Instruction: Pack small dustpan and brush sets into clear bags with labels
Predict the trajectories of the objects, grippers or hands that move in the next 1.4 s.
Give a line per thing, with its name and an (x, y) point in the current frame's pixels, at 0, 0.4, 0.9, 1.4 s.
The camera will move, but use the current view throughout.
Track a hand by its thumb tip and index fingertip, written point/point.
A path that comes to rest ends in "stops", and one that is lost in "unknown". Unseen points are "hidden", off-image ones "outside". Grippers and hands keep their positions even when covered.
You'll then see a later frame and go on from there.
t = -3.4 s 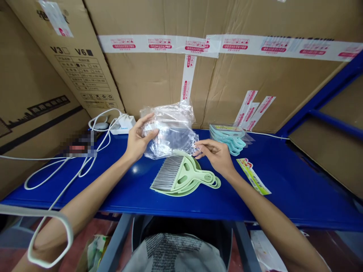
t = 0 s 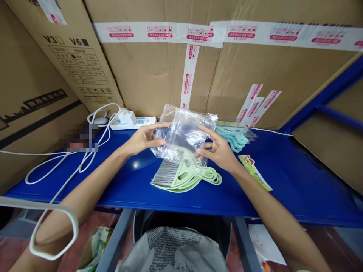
stack of clear plastic bags: (184, 136) (189, 135) (177, 139) hidden
left hand: (166, 145)/(172, 125) (162, 151)/(170, 128) (161, 136)/(164, 125) unknown
right hand: (196, 151)/(197, 124) (201, 148)/(202, 120) (193, 155)/(195, 124) (196, 150)/(189, 142)

